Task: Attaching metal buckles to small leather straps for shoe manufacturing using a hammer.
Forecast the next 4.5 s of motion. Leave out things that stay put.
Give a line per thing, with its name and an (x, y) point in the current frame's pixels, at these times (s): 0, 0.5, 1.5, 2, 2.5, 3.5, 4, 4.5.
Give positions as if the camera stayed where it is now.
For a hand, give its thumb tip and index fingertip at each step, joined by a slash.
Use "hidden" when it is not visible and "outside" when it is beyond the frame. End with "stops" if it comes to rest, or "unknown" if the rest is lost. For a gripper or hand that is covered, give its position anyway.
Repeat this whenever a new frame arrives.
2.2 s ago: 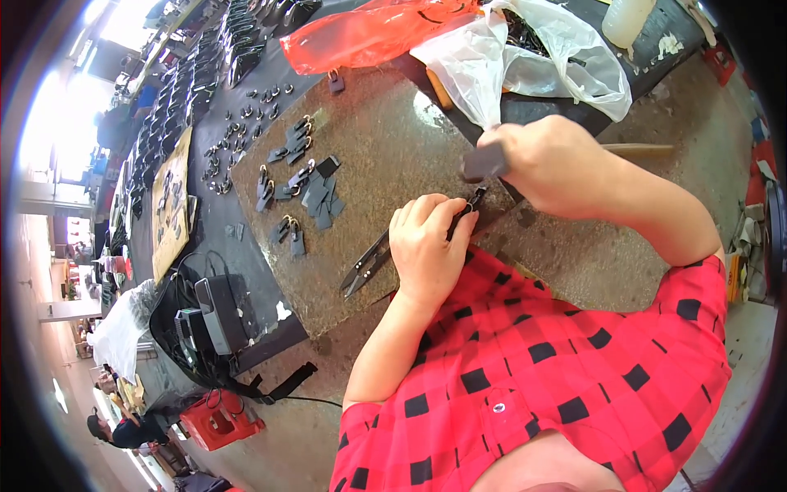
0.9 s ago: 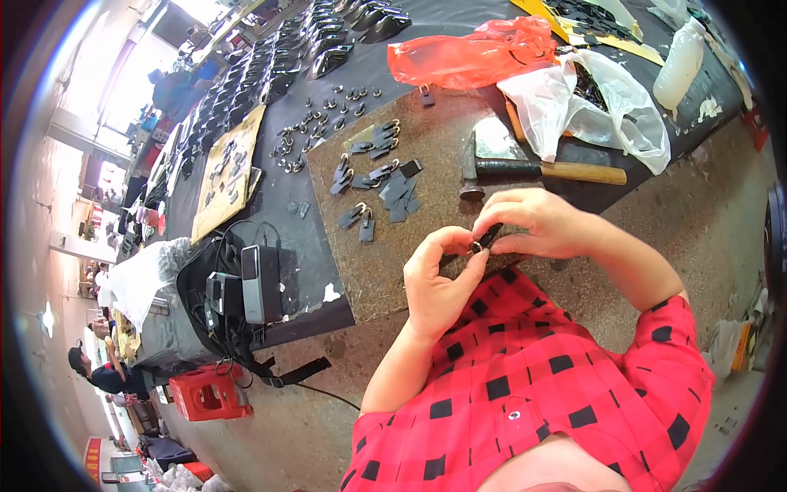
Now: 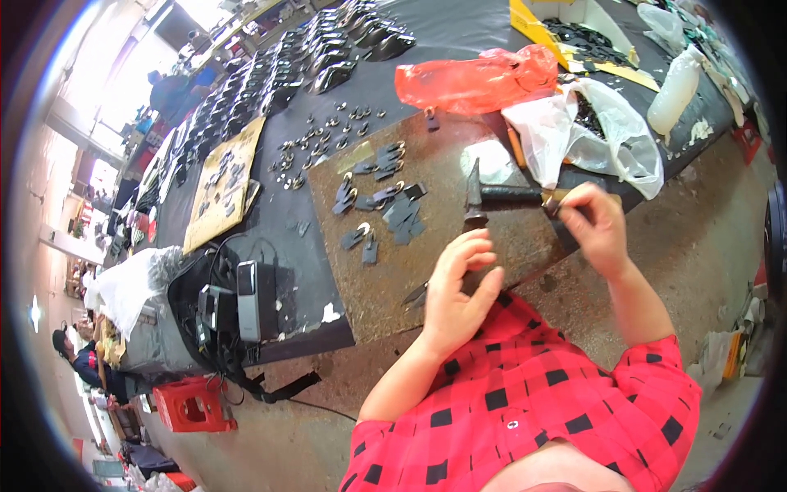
black leather strap with metal buckle: (552, 204) (574, 114) hidden hidden hidden hidden hidden hidden
black leather strap with metal buckle: (432, 121) (432, 121) (433, 217) (469, 258) (475, 268) (495, 284) (496, 297) (471, 300)
left hand: (492, 273)/(486, 245) (442, 264)/(437, 251) (433, 239)/(411, 215) (465, 263)/(451, 232) (472, 270)/(452, 240) (497, 297)/(489, 284) (490, 310)/(489, 295) (480, 298)/(464, 285)
right hand: (562, 213)/(567, 207) (554, 113)/(553, 105) (457, 215)/(452, 199) (477, 264)/(472, 254) (480, 266)/(478, 257) (499, 268)/(494, 255) (499, 282)/(493, 268) (485, 290)/(483, 274)

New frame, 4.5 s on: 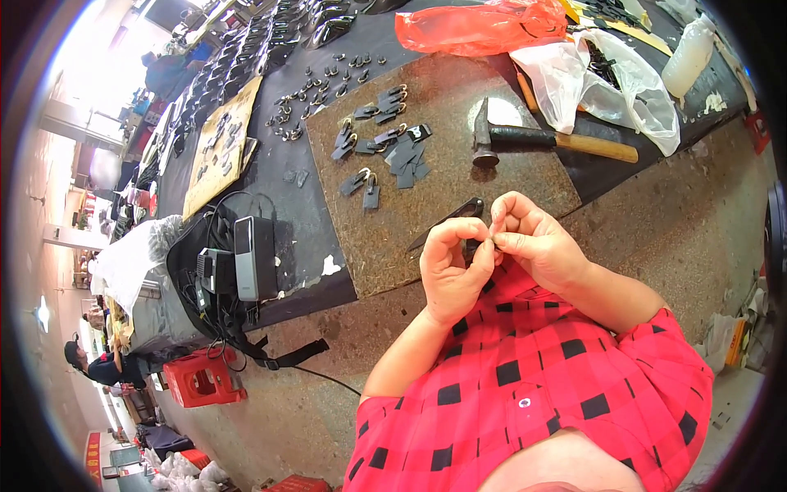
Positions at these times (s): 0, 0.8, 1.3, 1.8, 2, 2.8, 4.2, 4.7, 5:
wooden-handled hammer: (553, 139) (553, 139) (553, 139) (553, 139) (553, 139) (590, 117) (636, 179) (632, 185) (630, 186)
black leather strap with metal buckle: (482, 245) (557, 191) (563, 183) (559, 188) (562, 188) (560, 186) (556, 189) stops
left hand: (492, 245)/(474, 229) (552, 196)/(549, 178) (555, 193)/(555, 171) (552, 193)/(551, 173) (552, 193)/(550, 174) (550, 191)/(549, 177) (546, 189)/(548, 168) (547, 191)/(547, 171) (543, 191)/(541, 169)
right hand: (498, 236)/(495, 219) (566, 189)/(562, 171) (566, 191)/(566, 184) (566, 195)/(565, 185) (573, 202)/(567, 191) (566, 120)/(567, 98) (601, 181)/(610, 165) (600, 187)/(603, 176) (597, 188)/(603, 176)

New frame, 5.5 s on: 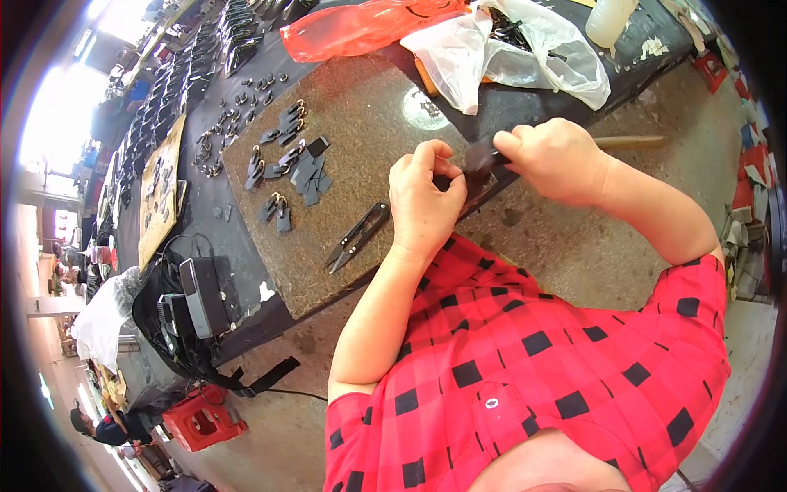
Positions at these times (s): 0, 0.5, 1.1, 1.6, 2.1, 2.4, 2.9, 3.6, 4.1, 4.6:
wooden-handled hammer: (553, 150) (549, 142) (553, 134) (557, 143) (552, 152) (553, 150) (550, 137) (552, 138) (539, 175) (515, 183)
black leather strap with metal buckle: (457, 180) (457, 190) (474, 171) (475, 182) (474, 187) (474, 185) (474, 170) (473, 170) (480, 169) (470, 194)
left hand: (453, 176)/(443, 156) (448, 197)/(445, 174) (464, 220)/(466, 194) (463, 219)/(468, 196) (465, 222)/(468, 199) (466, 220)/(468, 200) (466, 219)/(467, 200) (467, 218)/(469, 198) (477, 172)/(472, 161) (455, 184)/(474, 189)
right hand: (519, 162)/(516, 150) (514, 159)/(509, 150) (520, 149)/(514, 138) (515, 156)/(509, 143) (516, 164)/(510, 153) (516, 157)/(507, 144) (515, 145)/(507, 131) (521, 149)/(515, 135) (511, 154)/(511, 148) (483, 178)/(489, 151)

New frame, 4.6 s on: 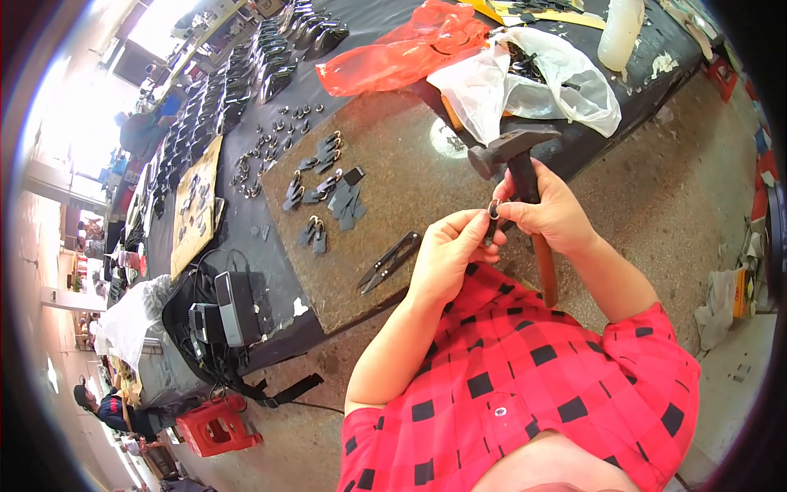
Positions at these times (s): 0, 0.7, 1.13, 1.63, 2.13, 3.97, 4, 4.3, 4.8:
wooden-handled hammer: (532, 212) (518, 226) (520, 241) (527, 239) (583, 84) (481, 146) stops
black leather strap with metal buckle: (492, 221) (486, 245) (493, 256) (514, 250) (561, 46) hidden hidden hidden hidden
black leather strap with metal buckle: (328, 182) (328, 182) (328, 182) (328, 182) (328, 182) (387, 217) (388, 220) (404, 234) (416, 243)
left hand: (479, 213)/(496, 217) (471, 240)/(494, 242) (480, 268)/(498, 269) (512, 279)/(523, 253) (454, 261)/(456, 235) (398, 229)/(389, 213) (400, 231)/(392, 216) (412, 240)/(403, 227) (421, 250)/(396, 229)
right hand: (504, 207)/(509, 182) (490, 226)/(490, 202) (498, 249)/(494, 224) (518, 237)/(507, 211) (550, 40)/(557, 37) (402, 212)/(400, 203) (405, 215)/(403, 206) (419, 232)/(417, 224) (430, 241)/(425, 229)

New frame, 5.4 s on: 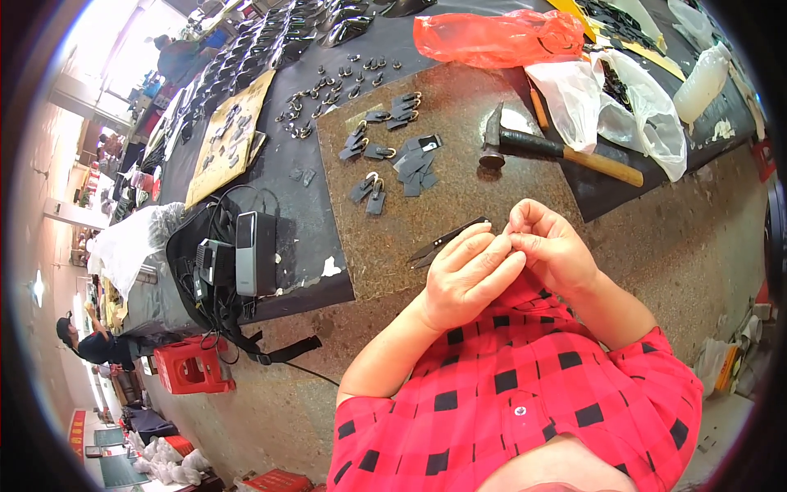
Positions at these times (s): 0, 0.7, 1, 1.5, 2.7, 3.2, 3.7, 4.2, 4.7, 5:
wooden-handled hammer: (562, 151) (562, 151) (562, 151) (562, 151) (562, 151) (562, 151) (558, 153) (646, 164) (649, 200) (640, 206)
black leather strap with metal buckle: (509, 244) (505, 258) (487, 258) (512, 263) (575, 206) (573, 206) (582, 205) (575, 205) (577, 205) (568, 210)
left hand: (505, 271)/(516, 253) (500, 267)/(499, 257) (497, 255)/(492, 242) (511, 259)/(507, 248) (559, 217)/(561, 205) (560, 212)/(567, 186) (562, 213)/(569, 190) (560, 211)/(566, 189) stops
right hand: (514, 235)/(517, 227) (511, 245)/(507, 230) (506, 249)/(508, 229) (522, 260)/(516, 240) (571, 214)/(571, 205) (568, 211)/(571, 204) (536, 154)/(527, 134) (623, 175)/(630, 150) (623, 205)/(631, 188) (613, 208)/(617, 200)

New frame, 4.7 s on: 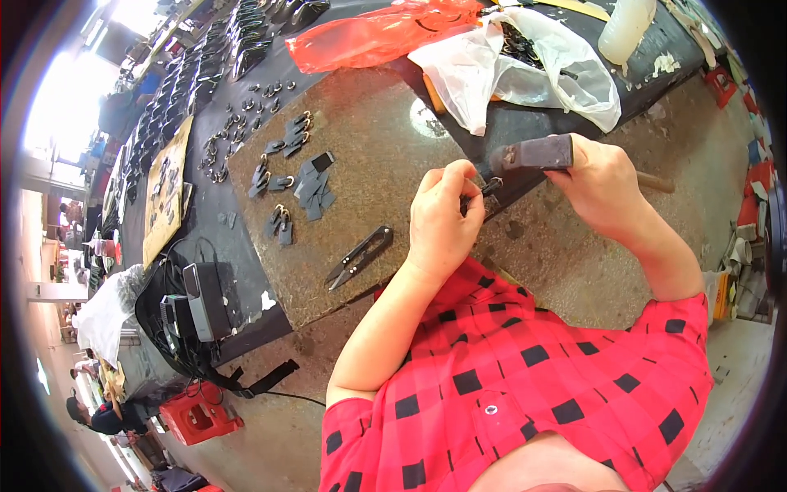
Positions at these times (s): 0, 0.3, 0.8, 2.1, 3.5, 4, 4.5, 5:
wooden-handled hammer: (578, 162) (570, 170) (564, 177) (566, 172) (566, 174) (566, 181) (567, 170) (567, 157)
black leather strap with metal buckle: (484, 189) (475, 197) (471, 199) (487, 205) (486, 204) (482, 204) (484, 203) (482, 192)
left hand: (475, 196)/(472, 172) (474, 197)/(470, 173) (473, 200)/(466, 173) (466, 238)/(473, 212) (468, 239)/(478, 220) (462, 238)/(468, 223) (470, 238)/(473, 221) (471, 225)/(473, 219)
right hand: (547, 174)/(551, 154) (538, 179)/(540, 170) (542, 184)/(536, 176) (533, 181)/(530, 173) (522, 181)/(525, 174) (526, 187)/(523, 178) (528, 174)/(527, 165) (540, 166)/(539, 155)

